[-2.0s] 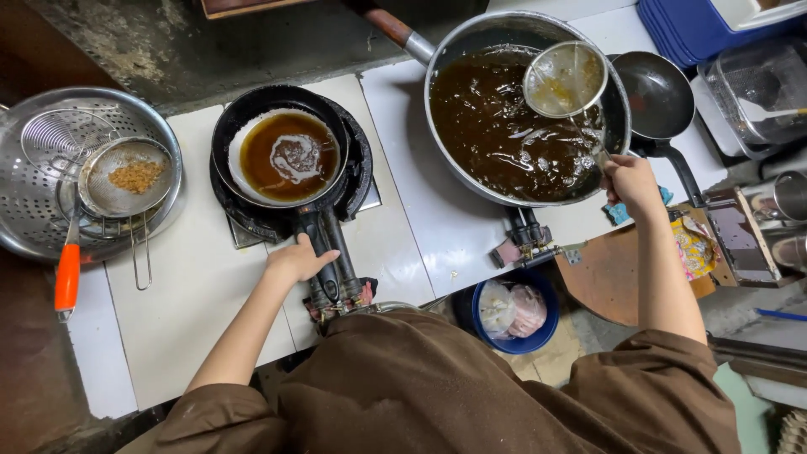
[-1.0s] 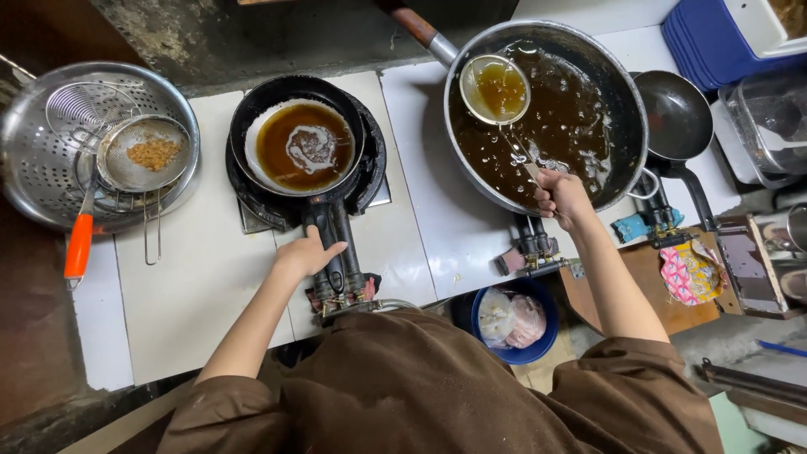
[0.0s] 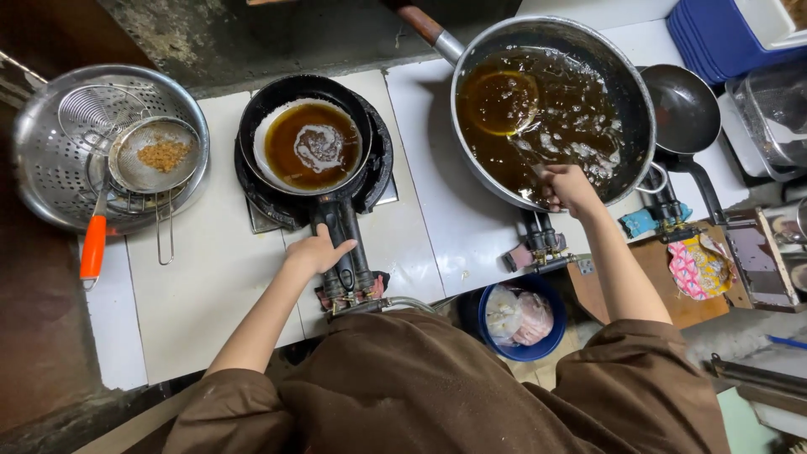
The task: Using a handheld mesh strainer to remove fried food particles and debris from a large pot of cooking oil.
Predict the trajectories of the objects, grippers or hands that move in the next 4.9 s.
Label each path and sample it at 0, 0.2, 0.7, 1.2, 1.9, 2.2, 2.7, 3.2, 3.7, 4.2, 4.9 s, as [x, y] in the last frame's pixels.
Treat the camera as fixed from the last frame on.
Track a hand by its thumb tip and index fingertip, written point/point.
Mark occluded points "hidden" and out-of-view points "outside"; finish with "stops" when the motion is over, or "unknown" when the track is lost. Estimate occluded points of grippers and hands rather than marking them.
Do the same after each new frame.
handheld fine mesh strainer: [502, 101] [487, 100] [522, 76] [566, 57] [536, 79] [549, 74] [321, 44] [232, 107] [154, 162] [150, 121] [616, 82]
wire-handled mesh sieve with fried crumbs: [155, 155] [155, 155] [155, 155] [155, 155] [155, 155] [155, 155] [171, 159] [163, 184] [172, 169] [152, 151] [152, 151]
left hand: [355, 240]/[323, 240] [354, 240]/[323, 239] [355, 239]/[322, 235] [350, 245]/[323, 240] [239, 251]/[224, 248] [198, 236]/[165, 241] [170, 230]/[189, 225] [182, 231]/[190, 232] [183, 232]/[187, 232] [168, 234]/[169, 237] [336, 226]/[299, 213]
right hand: [546, 173]/[544, 170] [540, 179]/[531, 175] [554, 175]/[548, 170] [585, 173]/[579, 176] [554, 185]/[563, 186] [545, 183]/[553, 183] [370, 178]/[375, 163] [235, 221]/[219, 192] [237, 217]/[219, 190] [244, 196]/[251, 184] [633, 175]/[641, 160]

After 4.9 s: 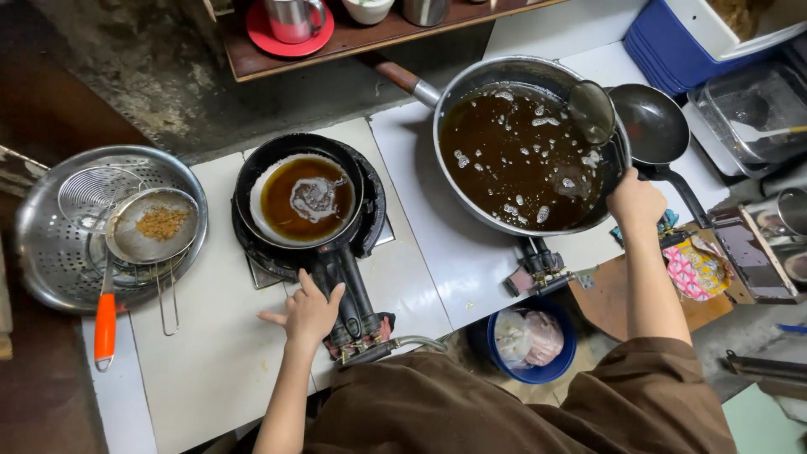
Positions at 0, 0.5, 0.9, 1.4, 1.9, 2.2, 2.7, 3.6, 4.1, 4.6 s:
handheld fine mesh strainer: [591, 112] [519, 143] [477, 152] [496, 117] [587, 111] [560, 157] [497, 168] [584, 119] [551, 162] [475, 170]
left hand: [339, 282]/[300, 272] [357, 284]/[325, 287] [344, 289]/[324, 298] [344, 291]/[324, 299] [345, 289]/[322, 291] [346, 288]/[324, 295] [347, 287]/[323, 290] stops
right hand: [622, 197]/[627, 181] [585, 213]/[581, 200] [554, 211]/[545, 207] [565, 188]/[555, 182] [659, 174]/[652, 171] [669, 197]/[651, 194] [605, 212]/[614, 225] [673, 175]/[674, 183] [655, 192]/[656, 190] [581, 209]/[578, 220]

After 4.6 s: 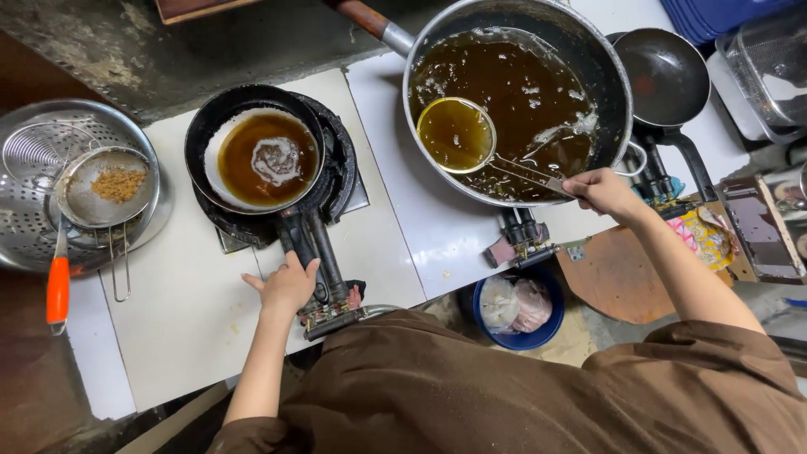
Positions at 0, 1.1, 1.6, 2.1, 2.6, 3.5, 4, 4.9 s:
handheld fine mesh strainer: [455, 135] [512, 62] [492, 60] [342, 64] [104, 194] [90, 140] [228, 55] [527, 144]
wire-handled mesh sieve with fried crumbs: [108, 187] [108, 187] [108, 187] [108, 187] [107, 205] [122, 192] [99, 179] [99, 179]
left hand: [313, 259]/[291, 259] [219, 281]/[214, 280] [146, 303]/[125, 299] [148, 263]/[178, 266] [144, 255]/[171, 259] [137, 256]/[168, 252] [228, 265]/[243, 271] [323, 260]/[292, 251]
right hand: [569, 184]/[564, 195] [575, 172]/[577, 167] [541, 183]/[537, 187] [392, 197]/[394, 189] [199, 231]/[188, 210] [195, 212]/[194, 202] [345, 173]/[330, 173] [647, 176]/[636, 170]

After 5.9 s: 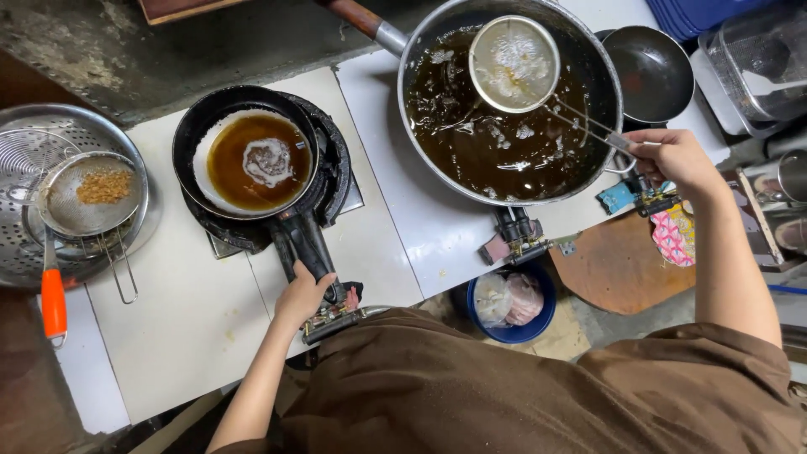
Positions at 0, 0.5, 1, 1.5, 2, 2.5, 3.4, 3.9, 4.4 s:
handheld fine mesh strainer: [514, 63] [559, 68] [467, 115] [472, 66] [536, 28] [505, 102] [492, 49] [549, 87] [464, 125]
right hand: [634, 149]/[620, 142] [644, 139]/[632, 122] [552, 165]/[548, 157] [546, 143]/[544, 138] [603, 129]/[600, 121] [584, 166]/[578, 156] [571, 148]/[567, 141] [621, 158]/[624, 155] [544, 185]/[543, 179]

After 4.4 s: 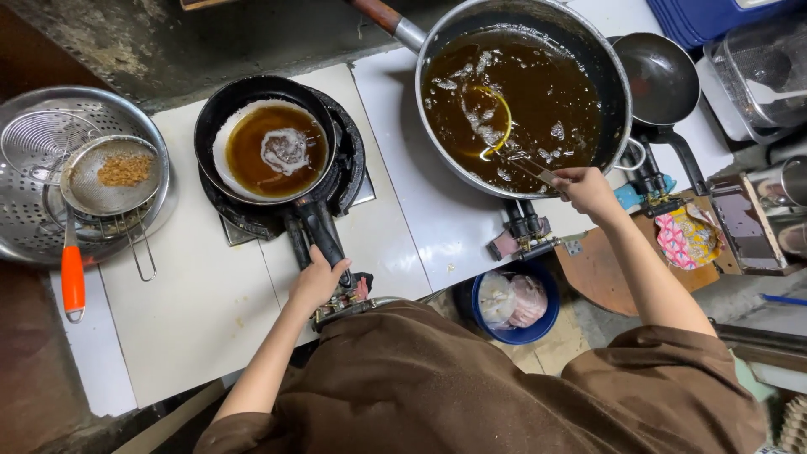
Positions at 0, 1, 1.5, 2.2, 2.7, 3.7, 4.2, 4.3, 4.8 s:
handheld fine mesh strainer: [479, 121] [514, 51] [512, 58] [497, 69] [481, 68] [109, 193] [98, 193] [105, 189] [92, 153]
wire-handled mesh sieve with fried crumbs: [112, 175] [112, 175] [112, 175] [112, 175] [112, 175] [119, 197] [116, 196] [119, 195] [106, 197]
left hand: [345, 257]/[313, 250] [339, 259]/[315, 253] [246, 270]/[245, 271] [142, 278]/[177, 286] [150, 253]/[187, 256] [143, 245]/[167, 245] [155, 249]/[173, 248] [158, 246]/[175, 245] [151, 246]/[174, 244]
right hand: [556, 180]/[555, 175] [585, 153]/[586, 143] [590, 156]/[587, 144] [572, 167]/[571, 157] [492, 192]/[499, 192] [206, 226]/[185, 197] [189, 222]/[161, 189] [199, 219]/[172, 188] [187, 214]/[183, 211]

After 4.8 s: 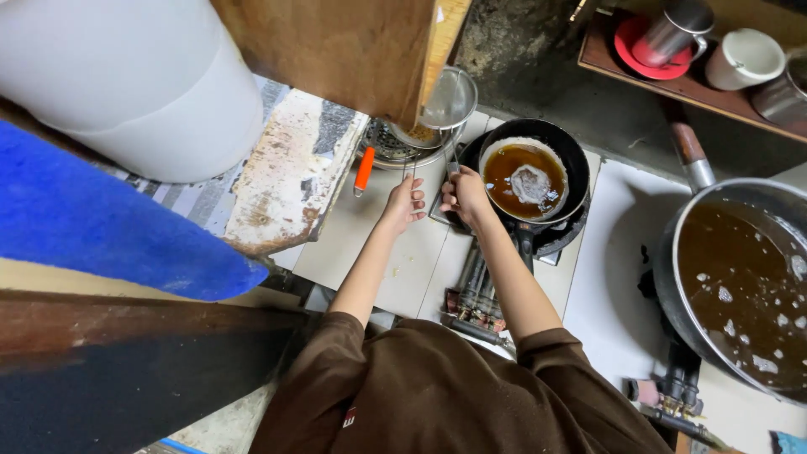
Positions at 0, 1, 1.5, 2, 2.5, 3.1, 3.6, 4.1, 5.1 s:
handheld fine mesh strainer: [445, 98] outside [737, 236] [711, 270] outside [761, 255] [728, 234] outside [731, 255]
wire-handled mesh sieve with fried crumbs: [416, 127] [435, 119] stops
left hand: [412, 175]/[421, 184] [545, 266]/[527, 266] [540, 267]/[526, 266] [536, 264]/[520, 265] [537, 262]/[528, 264] [534, 262]/[504, 259] [531, 264]/[519, 262] [529, 264]/[518, 262] [528, 264]/[523, 266]
right hand: [455, 173]/[451, 169] outside [786, 342]/[778, 334] outside/[795, 381] outside [790, 351]/[787, 347] [756, 341]/[740, 333] outside [753, 344]/[740, 339]

